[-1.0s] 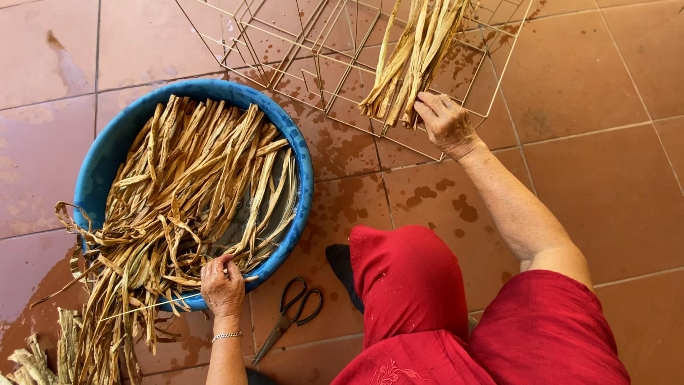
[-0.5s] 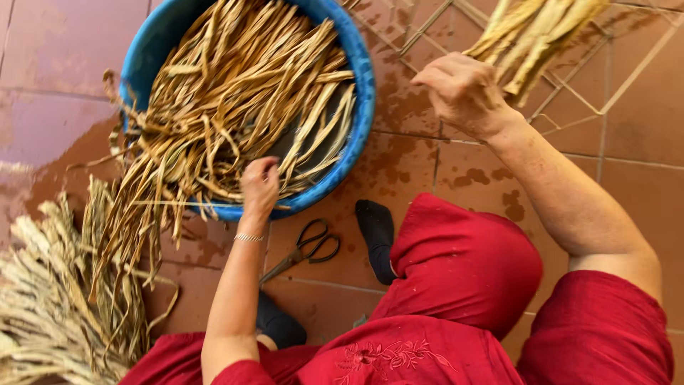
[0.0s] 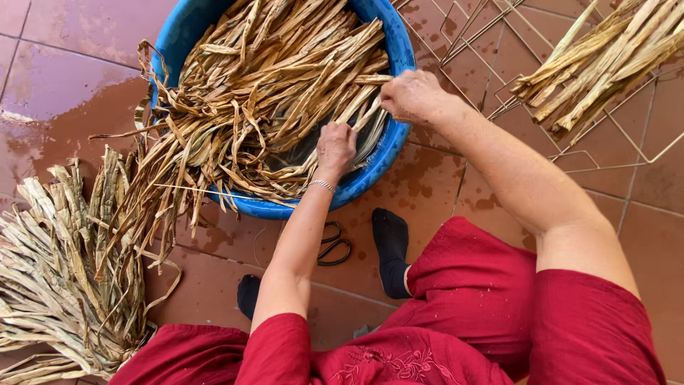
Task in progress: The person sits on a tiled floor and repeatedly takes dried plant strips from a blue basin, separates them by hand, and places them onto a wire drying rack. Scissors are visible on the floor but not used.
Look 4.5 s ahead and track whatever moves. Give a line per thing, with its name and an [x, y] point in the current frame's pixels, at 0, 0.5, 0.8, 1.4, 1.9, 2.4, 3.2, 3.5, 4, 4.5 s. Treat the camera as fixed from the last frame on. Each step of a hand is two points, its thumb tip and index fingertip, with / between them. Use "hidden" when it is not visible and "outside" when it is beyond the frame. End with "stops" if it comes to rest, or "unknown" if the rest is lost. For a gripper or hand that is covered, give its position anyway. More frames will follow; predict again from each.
tan dried plant strip: [351, 113] [358, 116] [347, 105] [361, 69] [395, 76] [411, 84] [428, 141] [411, 148] [391, 149] [398, 115]
tan dried plant strip: hidden hidden hidden hidden hidden hidden [350, 136] [349, 123] [345, 113] [363, 105]
left hand: [357, 133]/[350, 130] [356, 132]/[356, 126] [349, 66]/[360, 62] [360, 44]/[368, 59] [375, 106]/[373, 110] [329, 156]/[326, 161] [369, 123]/[364, 122] [362, 105]/[367, 104] [358, 63]/[368, 69] [375, 87]/[376, 91]
right hand: [384, 107]/[388, 105] [371, 80]/[361, 84] [352, 43]/[333, 46] outside outside outside [429, 30]/[431, 33] [387, 56]/[386, 59] [359, 53]/[351, 57] outside

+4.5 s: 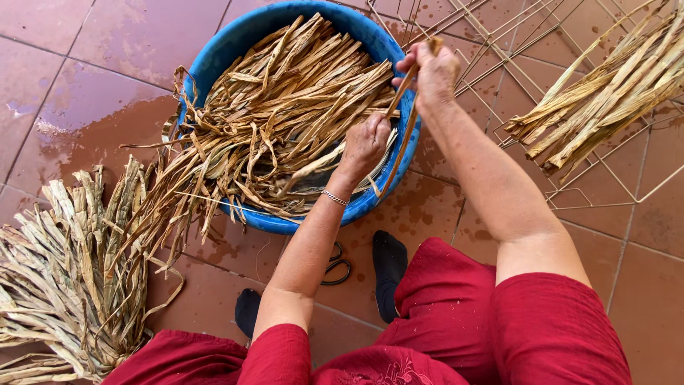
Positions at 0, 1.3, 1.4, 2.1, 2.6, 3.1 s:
tan dried plant strip: [402, 148] [409, 151] [411, 152] [388, 150] [382, 151] [397, 123]
tan dried plant strip: [370, 137] [406, 152] [408, 154] [385, 150] [380, 151] [395, 123]
tan dried plant strip: hidden [350, 155] [348, 158] [349, 141] [361, 138] [390, 126]
left hand: [382, 121]/[382, 125] [361, 157]/[354, 149] [360, 160]/[354, 156] [357, 120]/[366, 123] [379, 89]/[375, 97] [406, 95]/[403, 100]
right hand: [425, 41]/[415, 46] [414, 71]/[420, 77] [412, 80]/[416, 85] [365, 84]/[365, 85] [379, 63]/[371, 74] [430, 27]/[417, 38]

